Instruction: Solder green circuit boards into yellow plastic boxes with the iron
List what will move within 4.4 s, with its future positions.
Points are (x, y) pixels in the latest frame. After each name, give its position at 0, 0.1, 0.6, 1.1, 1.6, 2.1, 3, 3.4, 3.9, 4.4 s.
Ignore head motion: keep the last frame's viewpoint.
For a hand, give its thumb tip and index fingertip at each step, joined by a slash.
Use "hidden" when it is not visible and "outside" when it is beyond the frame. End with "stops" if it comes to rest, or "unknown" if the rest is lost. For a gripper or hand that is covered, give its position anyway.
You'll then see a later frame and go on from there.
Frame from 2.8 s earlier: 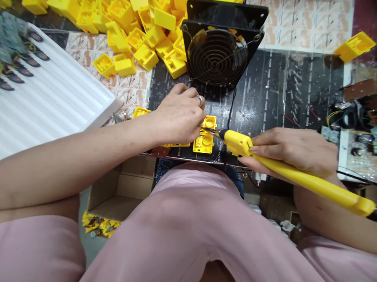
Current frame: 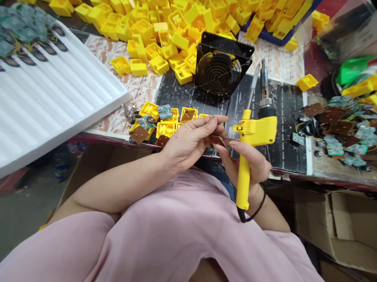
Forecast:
yellow soldering iron: (252, 141) (259, 144) (285, 158) (262, 161) (245, 164) (248, 162) (253, 159) (248, 162) (257, 156) (253, 165)
small brown board: (219, 142) (195, 148) hidden hidden hidden hidden hidden hidden hidden hidden
left hand: (220, 117)/(229, 122) (216, 126)/(220, 129) (195, 132)/(192, 138) (195, 128)/(191, 132) (196, 128)/(190, 133) (195, 129)/(190, 133) (196, 128)/(191, 133) (195, 129)/(191, 132) (195, 129)/(191, 133) (195, 137)/(190, 140)

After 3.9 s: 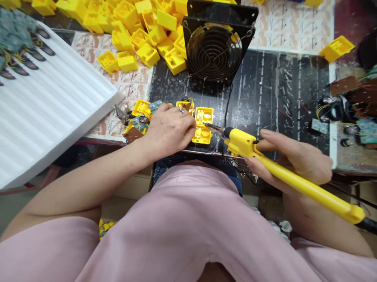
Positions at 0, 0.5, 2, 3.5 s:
yellow soldering iron: (260, 157) (256, 166) hidden (259, 134)
yellow box with wired board: (185, 107) (185, 107) (184, 110) (126, 171)
yellow box with wired board: hidden hidden (181, 129) (118, 183)
left hand: (191, 125)/(188, 129) (192, 133)/(189, 137) (181, 129)/(184, 113) (137, 182)/(135, 155)
right hand: (246, 153)/(251, 142) (243, 169)/(248, 168) unknown

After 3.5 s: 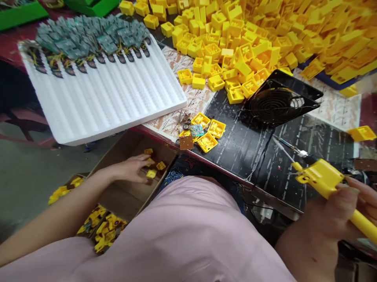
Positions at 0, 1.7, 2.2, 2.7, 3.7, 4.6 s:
yellow soldering iron: (327, 184) outside (355, 175) (326, 141) hidden hidden
white foam tray of circuit boards: (103, 82) (103, 82) (103, 82) (117, 110) (126, 105) (123, 110)
heap of yellow plastic boxes: (227, 51) (227, 51) (227, 51) (227, 51) (221, 28) (223, 76)
left hand: (166, 180)/(173, 154) (182, 101)/(184, 96) unknown
right hand: (332, 186)/(357, 186) outside/(354, 189) unknown

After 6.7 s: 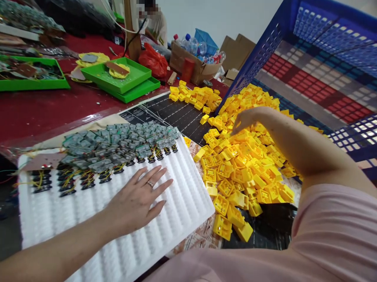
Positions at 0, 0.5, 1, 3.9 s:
white foam tray of circuit boards: (112, 200) (113, 199) (112, 210) hidden
heap of yellow plastic boxes: hidden (227, 160) (229, 173) (246, 172)
left hand: (166, 199)/(171, 182) (161, 198)/(170, 183) (159, 195)/(168, 181) unknown

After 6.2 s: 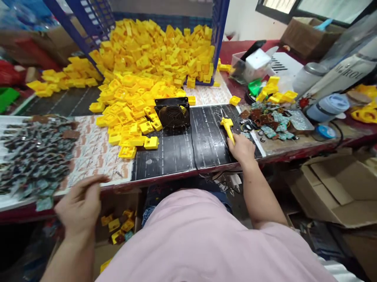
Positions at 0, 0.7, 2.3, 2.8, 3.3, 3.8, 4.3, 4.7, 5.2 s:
yellow soldering iron: (228, 129) (243, 125) hidden hidden (216, 122) (198, 98) (217, 106) (220, 111) (220, 113)
black fan: (173, 114) (173, 114) (173, 114) (173, 114) (173, 114) (173, 114) (196, 126) (199, 128) (199, 128)
heap of yellow plastic boxes: (133, 106) (133, 106) (133, 109) (144, 118) (142, 109) (132, 107) (139, 101) (134, 105) (135, 106)
left hand: (101, 181)/(106, 176) (249, 117)/(250, 125) (131, 116)/(131, 109) (91, 89)/(96, 93) (106, 95)/(98, 94) (138, 118)/(145, 116) (193, 101)/(197, 101) (179, 105)/(181, 97) (158, 101)/(160, 95)
right hand: (229, 140)/(231, 140) (241, 169)/(245, 163) unknown

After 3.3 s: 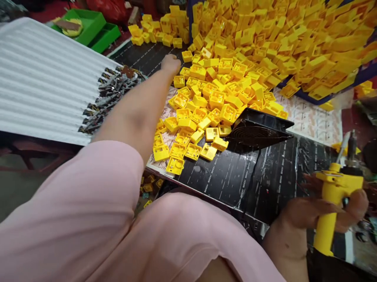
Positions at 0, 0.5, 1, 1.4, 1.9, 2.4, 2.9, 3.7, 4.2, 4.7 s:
yellow soldering iron: (333, 196) (333, 147) outside (363, 203) (365, 204) (344, 172) (313, 142) (233, 174) (242, 176) (269, 203)
black fan: (258, 131) (258, 131) (284, 170) (281, 170) (283, 172) (273, 151) (250, 128) (254, 126) stops
heap of yellow plastic boxes: (209, 94) (210, 95) (215, 87) (206, 86) (208, 91) (201, 92) (195, 98) stops
yellow plastic box: hidden hidden hidden hidden hidden hidden (192, 157) (202, 172) (202, 172) (210, 170)
yellow plastic box: hidden hidden hidden hidden hidden hidden (207, 157) (217, 182) (222, 174) (235, 194)
left hand: (187, 66)/(179, 61) (213, 115)/(217, 113) (285, 121)/(285, 120) (256, 111)/(262, 101) (241, 100)/(245, 92) (223, 127)/(238, 117) (182, 130)/(182, 105) (186, 173)/(200, 180) (202, 179)/(212, 160) (204, 165)/(219, 166)
right hand: (317, 206)/(356, 194) (277, 149)/(300, 140) (306, 184)/(336, 182) (300, 189)/(332, 190) (299, 187)/(333, 192) (289, 158)/(318, 161) (259, 144)/(278, 137) (217, 183)/(220, 175) (218, 184)/(226, 176) (253, 200)/(253, 195)

